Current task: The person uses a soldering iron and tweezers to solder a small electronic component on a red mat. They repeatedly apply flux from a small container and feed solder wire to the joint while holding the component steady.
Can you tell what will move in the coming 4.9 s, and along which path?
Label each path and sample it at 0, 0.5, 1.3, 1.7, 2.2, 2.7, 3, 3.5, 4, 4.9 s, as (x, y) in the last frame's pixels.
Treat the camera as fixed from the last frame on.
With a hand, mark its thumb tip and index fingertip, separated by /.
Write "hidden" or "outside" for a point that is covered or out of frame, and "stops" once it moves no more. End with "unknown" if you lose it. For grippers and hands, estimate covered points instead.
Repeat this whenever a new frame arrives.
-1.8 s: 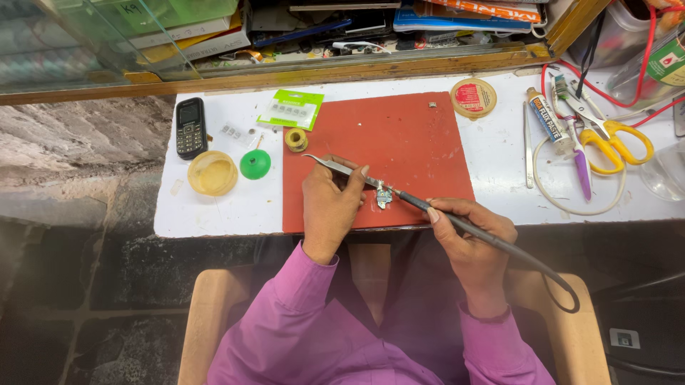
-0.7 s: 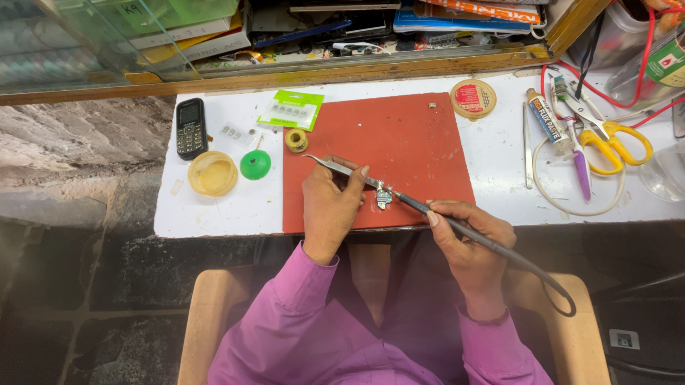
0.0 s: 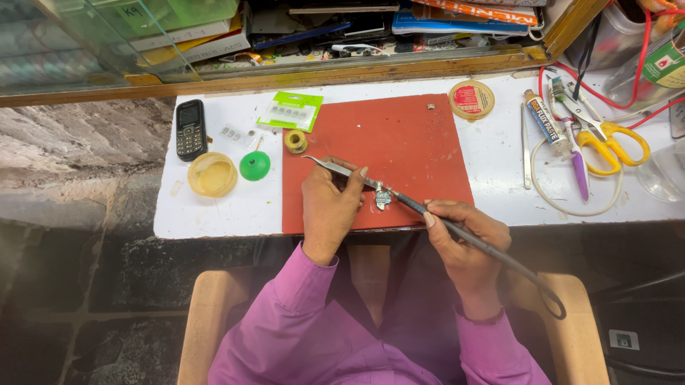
black soldering iron: (455, 229) (455, 232) (455, 233) (455, 233) (453, 231) (451, 204) (417, 204) (415, 204) (416, 206) (434, 199)
right hand: (430, 214)/(434, 205) (430, 217)/(434, 208) (431, 219)/(434, 211) (431, 218)/(434, 210) (429, 217)/(433, 209) (436, 209)/(431, 191) (385, 213)/(396, 195) (376, 212)/(396, 197) (377, 212)/(401, 201) (415, 195)/(415, 185)

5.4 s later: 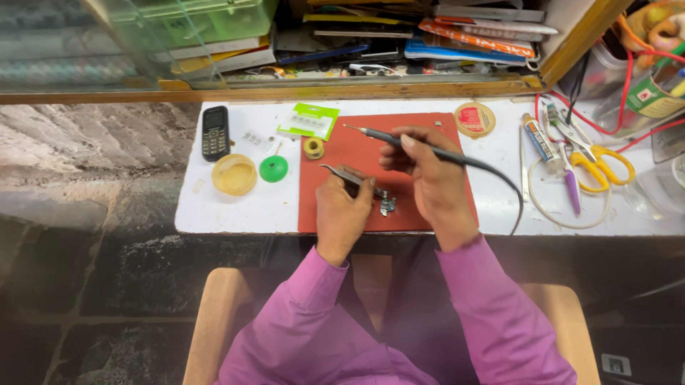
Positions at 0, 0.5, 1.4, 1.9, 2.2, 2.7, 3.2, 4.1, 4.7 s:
black soldering iron: (412, 147) (390, 133) (388, 186) (369, 184) (362, 180) (362, 179) (361, 177) (366, 172) (368, 173)
curved metal tweezers: (352, 179) (352, 180) (335, 175) (323, 173) (320, 172) (322, 173) (322, 171) (334, 164) (339, 170)
round yellow flux container: (234, 175) (234, 175) (234, 175) (234, 175) (234, 175) (234, 175) (234, 175) (232, 172) (426, 147)
left hand: (373, 177)/(366, 184) (373, 177)/(363, 184) (357, 171)/(369, 166) (338, 166)/(357, 168) (335, 165)/(351, 165) (337, 164)/(350, 166) (340, 164)/(354, 166) (349, 162)/(360, 154) (353, 163)/(365, 159)
right hand: (411, 142)/(399, 135) (375, 123)/(368, 132) (372, 187)/(383, 176) (365, 241)/(387, 193) (409, 289)/(407, 266) (556, 169)/(564, 161) (561, 170)/(570, 163) (239, 204)/(236, 196) (427, 164)/(422, 154)

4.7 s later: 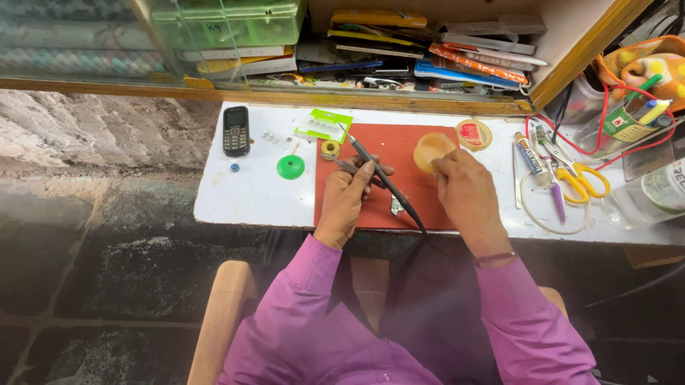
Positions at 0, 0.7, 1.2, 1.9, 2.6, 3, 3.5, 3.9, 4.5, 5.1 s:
black soldering iron: (381, 174) (378, 174) (381, 177) (382, 163) (392, 163) stops
curved metal tweezers: (355, 170) (351, 175) (354, 176) (509, 201) (488, 172) (448, 157) (451, 154) (451, 153) (456, 154) (479, 157)
left hand: (370, 164)/(378, 161) (370, 169)/(380, 167) (372, 169)/(383, 169) (367, 145)/(374, 143) (381, 141)/(386, 144) stops
right hand: (435, 168)/(431, 159) (372, 197)/(379, 183) (383, 192)/(383, 180) (507, 205)/(516, 197) (466, 163)/(463, 157) (429, 151)/(431, 141) (433, 146)/(441, 141) (433, 145)/(440, 141) (438, 145)/(442, 141) (472, 148)/(474, 144)

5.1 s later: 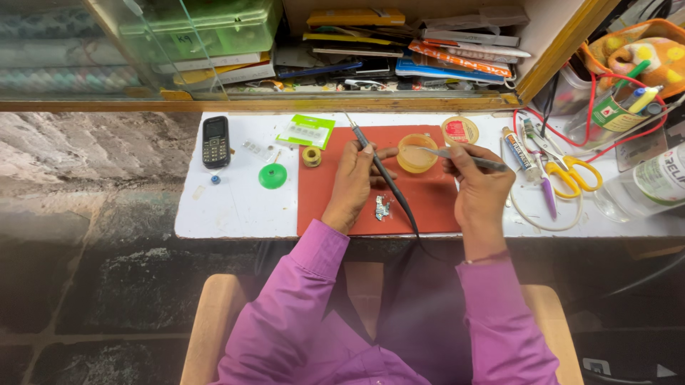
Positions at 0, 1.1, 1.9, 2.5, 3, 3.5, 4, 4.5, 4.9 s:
black soldering iron: (379, 166) (373, 157) (378, 158) (351, 191) stops
curved metal tweezers: (463, 158) (475, 163) (467, 166) (422, 229) (415, 224) (414, 224) (413, 221) (414, 220) (421, 211)
left hand: (366, 146)/(374, 150) (415, 166)/(377, 148) (416, 159)/(385, 139) (373, 199)/(361, 195) stops
right hand: (456, 149)/(458, 145) (463, 164)/(470, 156) (469, 165)/(470, 158) (421, 236)/(424, 227) (414, 230)/(416, 223) (411, 229)/(412, 221) (414, 227)/(415, 219) (416, 226)/(416, 219) (419, 213)/(417, 205)

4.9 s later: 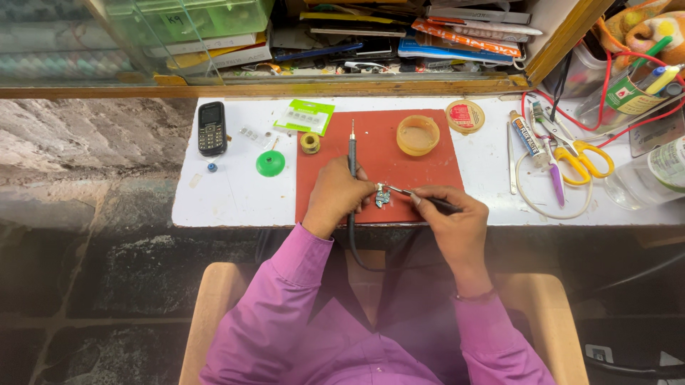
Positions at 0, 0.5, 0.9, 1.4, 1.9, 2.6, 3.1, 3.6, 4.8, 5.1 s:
black soldering iron: (352, 174) (352, 174) (351, 174) (351, 175) (352, 175) (371, 195) (388, 189) (437, 220) (512, 223) (510, 226)
curved metal tweezers: (422, 197) (424, 191) (418, 198) (407, 210) (422, 204) (439, 187) (422, 187) (456, 236) (325, 187) (326, 185)
left hand: (372, 186)/(361, 183) (372, 185)/(360, 181) (372, 185)/(360, 182) (372, 187)/(360, 184) (371, 186)/(360, 184) (398, 189)/(404, 200) (420, 175)/(435, 168) (469, 210)/(470, 234) (341, 192)/(333, 174) (343, 189)/(333, 173)
right hand: (420, 199)/(418, 191) (419, 190)/(420, 184) (417, 200)/(417, 191) (410, 218)/(407, 210) (427, 215)/(423, 206) (442, 195)/(452, 184) (420, 298)/(434, 318) (447, 296)/(468, 252) (529, 218)/(517, 223) (529, 217)/(512, 225)

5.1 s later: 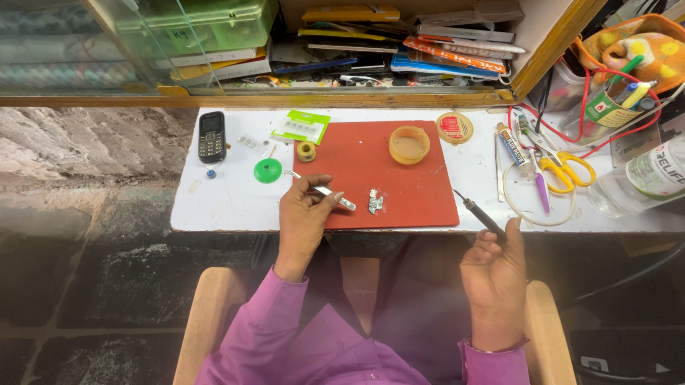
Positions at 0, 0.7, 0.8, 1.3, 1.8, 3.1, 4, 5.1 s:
black soldering iron: (499, 232) (472, 223) (469, 225) (453, 226) (450, 238) (448, 236) stops
curved metal tweezers: (323, 190) (339, 177) (341, 175) (347, 177) stops
left hand: (339, 194)/(330, 178) (353, 182)/(344, 167) (356, 180)/(347, 164) (359, 180)/(342, 155) (361, 183)/(345, 166) stops
right hand: (517, 223)/(500, 231) (471, 223)/(478, 217) (467, 219)/(476, 218) (431, 218)/(435, 205) (422, 222)/(427, 213) (423, 219)/(424, 215) (416, 214)/(419, 212) (416, 213)/(418, 211)

